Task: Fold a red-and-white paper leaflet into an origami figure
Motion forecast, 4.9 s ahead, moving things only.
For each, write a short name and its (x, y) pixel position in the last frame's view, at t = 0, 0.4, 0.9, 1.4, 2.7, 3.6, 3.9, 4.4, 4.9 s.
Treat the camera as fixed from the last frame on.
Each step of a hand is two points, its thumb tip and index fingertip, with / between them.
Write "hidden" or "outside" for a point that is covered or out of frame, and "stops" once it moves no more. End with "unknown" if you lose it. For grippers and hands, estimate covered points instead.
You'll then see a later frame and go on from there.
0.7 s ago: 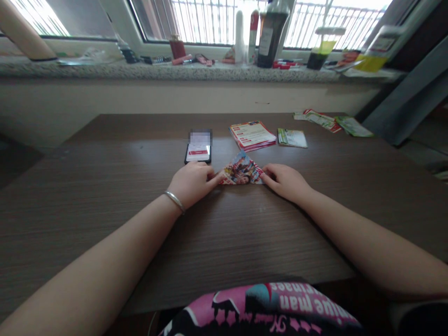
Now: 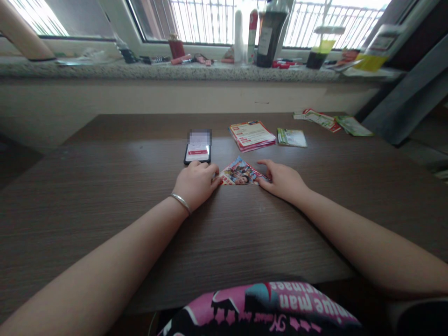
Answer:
left hand: (222, 178)/(215, 176) (220, 183)/(218, 178) (216, 180)/(217, 179) (217, 185)/(222, 188) (230, 203)/(227, 202) (226, 206)/(228, 206) (227, 207)/(227, 204) (237, 192)/(229, 196) (231, 186)/(225, 195)
right hand: (259, 179)/(258, 163) (262, 181)/(258, 168) (268, 178)/(263, 174) (263, 187)/(259, 189) (256, 195)/(253, 195) (255, 196)/(251, 199) (255, 194)/(249, 195) (254, 195)/(248, 197) (255, 191)/(248, 190)

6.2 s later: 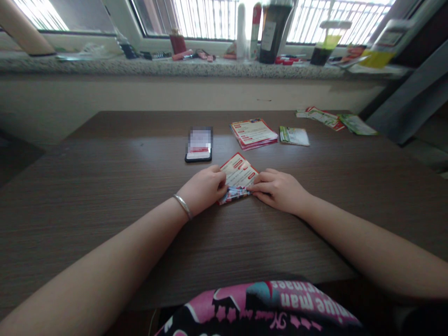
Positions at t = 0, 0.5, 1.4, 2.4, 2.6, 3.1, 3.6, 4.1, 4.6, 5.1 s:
left hand: (226, 186)/(222, 190) (224, 184)/(225, 186) (231, 193)/(237, 187) (229, 193)/(237, 185) (231, 195)/(241, 185) (238, 196)/(244, 184) (240, 199)/(248, 187) stops
right hand: (254, 194)/(247, 191) (254, 191)/(249, 189) (255, 186)/(254, 187) (256, 186)/(254, 186) (256, 186)/(255, 187) (256, 186)/(255, 187) (259, 187)/(252, 186) (259, 189)/(251, 189) (272, 184)/(267, 187) (280, 181)/(275, 184)

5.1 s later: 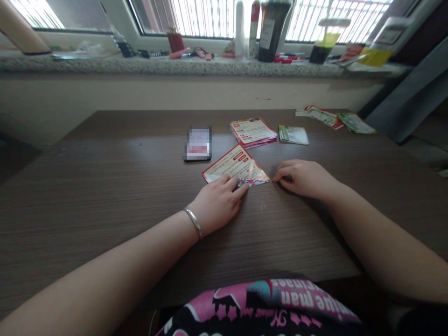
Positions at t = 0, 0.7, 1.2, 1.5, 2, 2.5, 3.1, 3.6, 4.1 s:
left hand: (242, 200)/(248, 186) (242, 199)/(249, 186) (243, 198)/(249, 189) (237, 200)/(243, 191) (231, 201)/(239, 193) (216, 195)/(229, 197) (209, 197)/(221, 202) (212, 199)/(218, 204) (216, 195)/(210, 201)
right hand: (281, 179)/(276, 182) (262, 187)/(253, 186) (260, 188)/(255, 188) (261, 188)/(256, 188) (262, 188)/(257, 188) (263, 188)/(258, 188) (262, 188)/(257, 190) (266, 188)/(261, 189) (277, 183)/(274, 188)

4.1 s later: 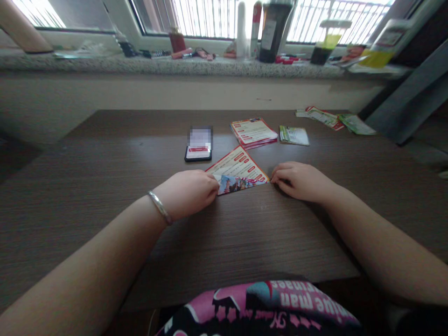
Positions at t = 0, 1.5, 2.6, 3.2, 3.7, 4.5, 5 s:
red-and-white paper leaflet: (236, 172) (244, 193) (245, 180) (253, 174) (260, 177) (262, 175) (264, 175)
left hand: (217, 193)/(211, 199) (230, 192)/(239, 183) (233, 190)/(237, 176) (237, 195)/(245, 179) (241, 211)/(249, 183) (245, 217)/(252, 186) (246, 220)/(256, 190)
right hand: (278, 182)/(274, 186) (268, 185)/(258, 181) (265, 198)/(254, 191) (265, 191)/(260, 191) (265, 184)/(263, 188) (268, 175)/(272, 179) (271, 173)/(276, 178)

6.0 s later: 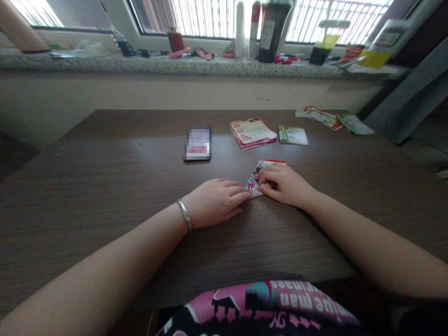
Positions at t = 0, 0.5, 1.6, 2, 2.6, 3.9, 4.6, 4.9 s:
left hand: (241, 210)/(252, 198) (241, 210)/(253, 193) (239, 205)/(249, 195) (241, 205)/(250, 196) (240, 206)/(249, 196) (231, 201)/(247, 199) (240, 196)/(248, 184) (239, 192)/(244, 194)

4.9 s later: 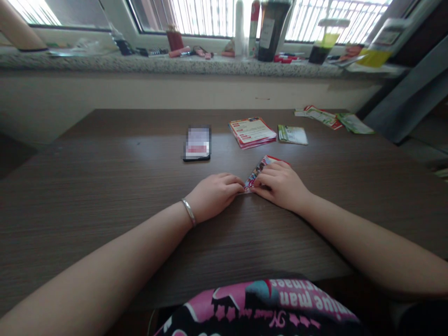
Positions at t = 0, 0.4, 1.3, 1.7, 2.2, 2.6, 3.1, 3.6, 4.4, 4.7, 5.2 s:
left hand: (238, 192)/(243, 194) (240, 196)/(244, 196) (239, 199)/(244, 192) (237, 204)/(246, 194) (234, 217)/(242, 199) (235, 211)/(241, 197) (233, 209)/(238, 196) (232, 208)/(236, 196) (231, 207)/(236, 197) (230, 208)/(233, 199) (225, 207)/(229, 201)
right hand: (252, 189)/(257, 187) (254, 199)/(254, 197) (252, 185)/(258, 189) (251, 186)/(256, 189) (247, 190)/(250, 191) stops

